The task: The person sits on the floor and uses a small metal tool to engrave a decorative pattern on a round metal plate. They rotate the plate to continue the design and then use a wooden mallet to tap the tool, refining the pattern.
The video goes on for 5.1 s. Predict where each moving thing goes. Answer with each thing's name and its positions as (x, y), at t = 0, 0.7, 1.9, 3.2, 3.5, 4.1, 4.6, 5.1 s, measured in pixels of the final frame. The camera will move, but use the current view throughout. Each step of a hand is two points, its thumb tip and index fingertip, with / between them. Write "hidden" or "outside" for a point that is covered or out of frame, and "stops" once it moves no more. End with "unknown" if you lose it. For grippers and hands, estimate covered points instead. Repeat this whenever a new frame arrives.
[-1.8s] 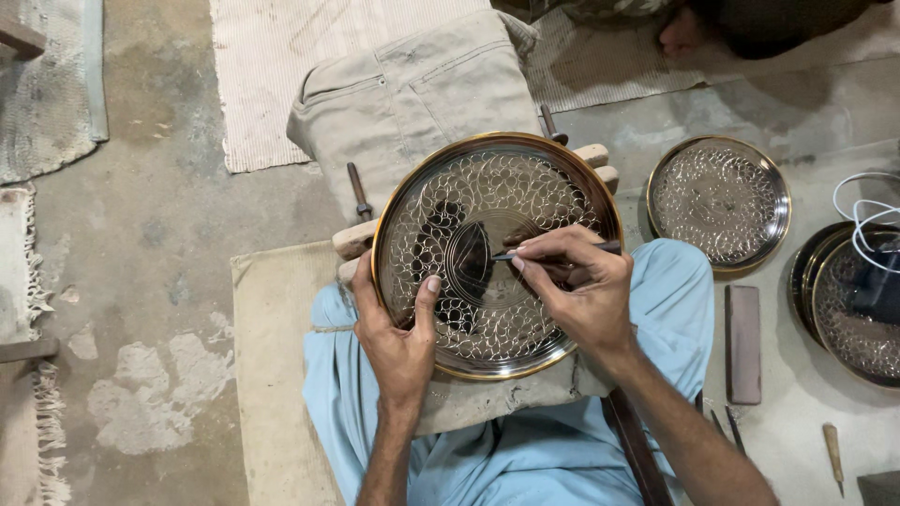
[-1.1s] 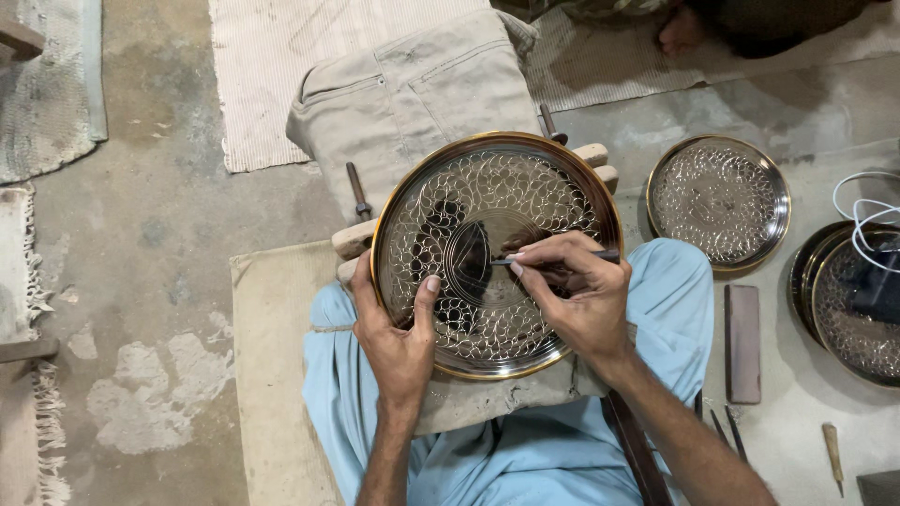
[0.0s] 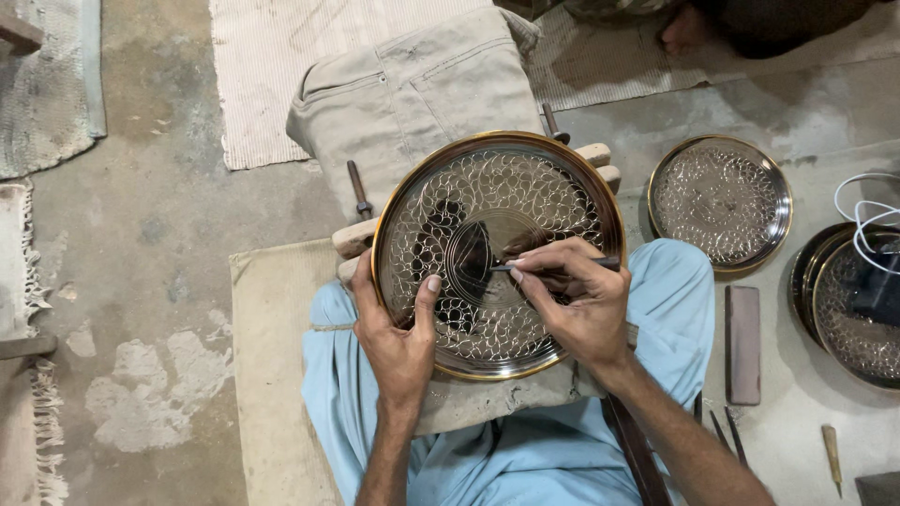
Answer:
large engraved metal plate: (499, 256) (497, 254) (497, 253) (527, 268) (523, 257) (514, 210) (522, 272) (522, 272)
small metal engraving chisel: (555, 264) (555, 267) (550, 274) (714, 303) (697, 297) (612, 315) (631, 306) (452, 329)
thin twine cord: (332, 327) (332, 327) (332, 327) (332, 327) (332, 327) (500, 343) (515, 351) (516, 348)
left hand: (430, 279)/(381, 245) (428, 279)/(379, 246) (428, 279)/(380, 246) (443, 324)/(416, 294) (429, 297)/(440, 286) (431, 262)/(429, 247) (430, 329)/(419, 345) (448, 321)/(454, 308)
right hand: (518, 272)/(517, 262) (518, 274)/(517, 265) (512, 284)/(511, 274) (667, 324)/(653, 307) (636, 321)/(638, 300) (589, 345)/(588, 325) (610, 337)/(587, 311) (613, 301)/(611, 270)

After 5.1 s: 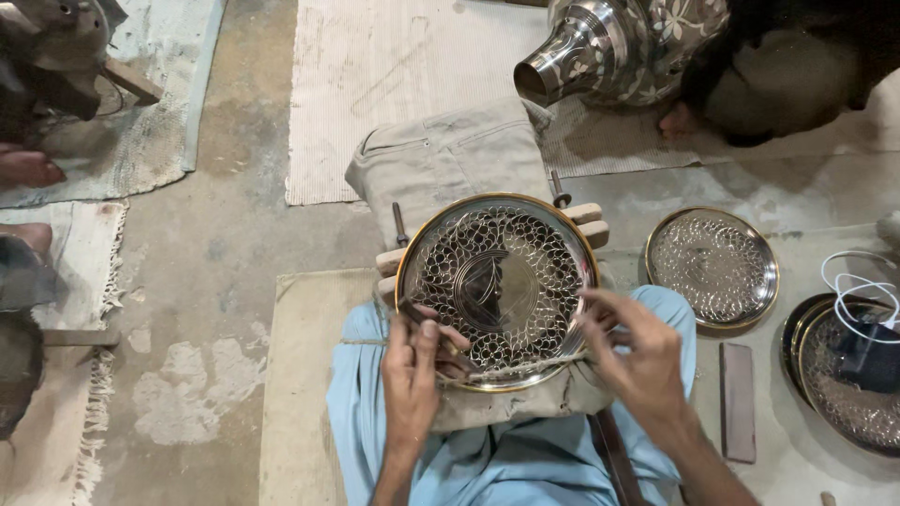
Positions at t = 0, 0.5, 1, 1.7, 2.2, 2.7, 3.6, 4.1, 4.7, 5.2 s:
large engraved metal plate: (498, 291) (488, 283) (475, 277) stops
small metal engraving chisel: (433, 332) (440, 274) (456, 246) (477, 247) (482, 250) (478, 255) (450, 248) (439, 259) (467, 248) (481, 247)
wooden mallet stick: (616, 461) (616, 461) (604, 465) (714, 309) (610, 211) (569, 213) (538, 219) (503, 225) (547, 217) (578, 194)
left hand: (430, 323)/(437, 315) (444, 277)/(411, 244) (474, 266)/(441, 219) (484, 268)/(469, 224) (486, 268)/(476, 224) (482, 269)/(480, 228) (465, 265)/(440, 233) (460, 270)/(422, 240) (480, 265)/(459, 231) (485, 267)/(477, 228)
right hand: (577, 322)/(577, 295) (581, 280)/(584, 264) (592, 452)/(611, 427) (698, 350)/(717, 317) (668, 272)/(666, 189) (640, 257)/(615, 179) (597, 210)/(532, 177) (569, 210)/(491, 186) (624, 239)/(571, 171) (635, 238)/(620, 156)

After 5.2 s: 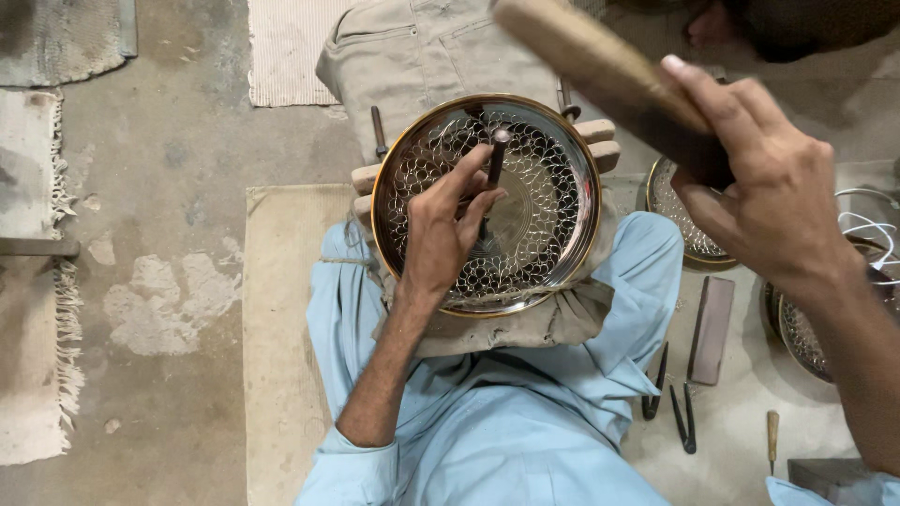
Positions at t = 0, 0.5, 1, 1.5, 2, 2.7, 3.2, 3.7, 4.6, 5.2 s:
small metal engraving chisel: (494, 171) (499, 170) (515, 172) (536, 183) (541, 200) (547, 204) (499, 171) (499, 174) (507, 175) (513, 179)
wooden mallet stick: (644, 98) (648, 95) (663, 119) (626, 191) (632, 238) (627, 239) (695, 287) (699, 206) (634, 141) (619, 159)
left hand: (497, 194)/(491, 149) (501, 195)/(499, 151) (507, 198)/(518, 146) (516, 209)/(547, 159) (508, 213)/(554, 178) (510, 207)/(562, 183) (496, 197)/(503, 143) (501, 201)/(501, 143) (498, 202)/(507, 150) (499, 205)/(515, 156)
right hand: (676, 164)/(678, 58) (666, 169)/(674, 60) (679, 203)/(694, 105) (667, 235)/(666, 180) (649, 273)/(665, 244) (639, 287)/(660, 248) (639, 313)/(676, 286) (667, 269)/(697, 235) (672, 212)/(678, 133) (675, 203)/(674, 137)

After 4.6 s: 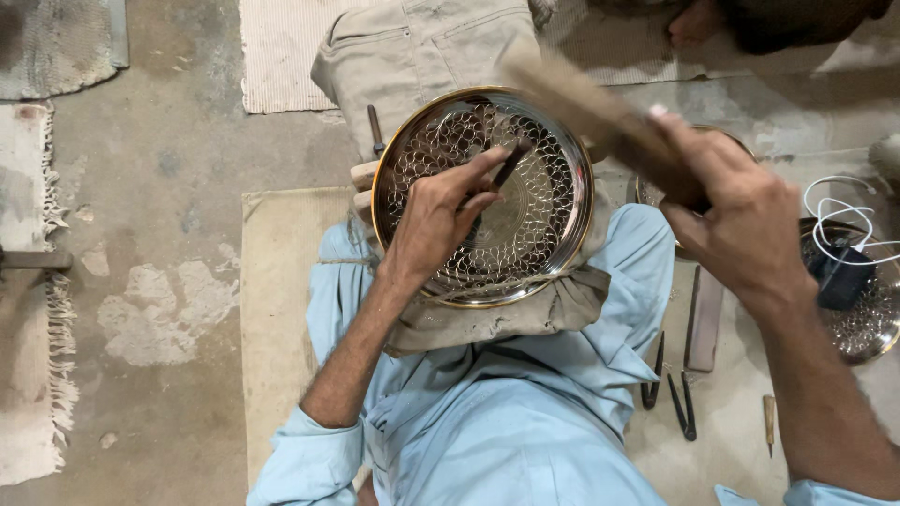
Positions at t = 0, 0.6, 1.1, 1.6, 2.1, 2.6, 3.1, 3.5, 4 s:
small metal engraving chisel: (503, 171) (510, 175) (517, 186) (526, 199) (533, 210) (528, 212) (522, 203) (506, 199) (519, 179)
wooden mallet stick: (626, 134) (611, 152) (626, 170) (644, 207) (672, 235) (681, 235) (683, 214) (650, 209) (642, 215)
left hand: (496, 198)/(503, 147) (497, 201)/(511, 153) (500, 209)/(527, 160) (500, 218)/(537, 182) (498, 220)/(541, 195) (496, 218)/(538, 194) (489, 217)/(531, 181) (489, 218)/(513, 173) (500, 209)/(528, 159)
right hand: (665, 202)/(667, 124) (667, 193)/(664, 128) (660, 219)/(673, 162) (643, 245)/(672, 202) (634, 255)/(659, 235) (630, 253)/(652, 236) (637, 243)/(662, 217) (654, 238)/(678, 207) (644, 274)/(669, 224)

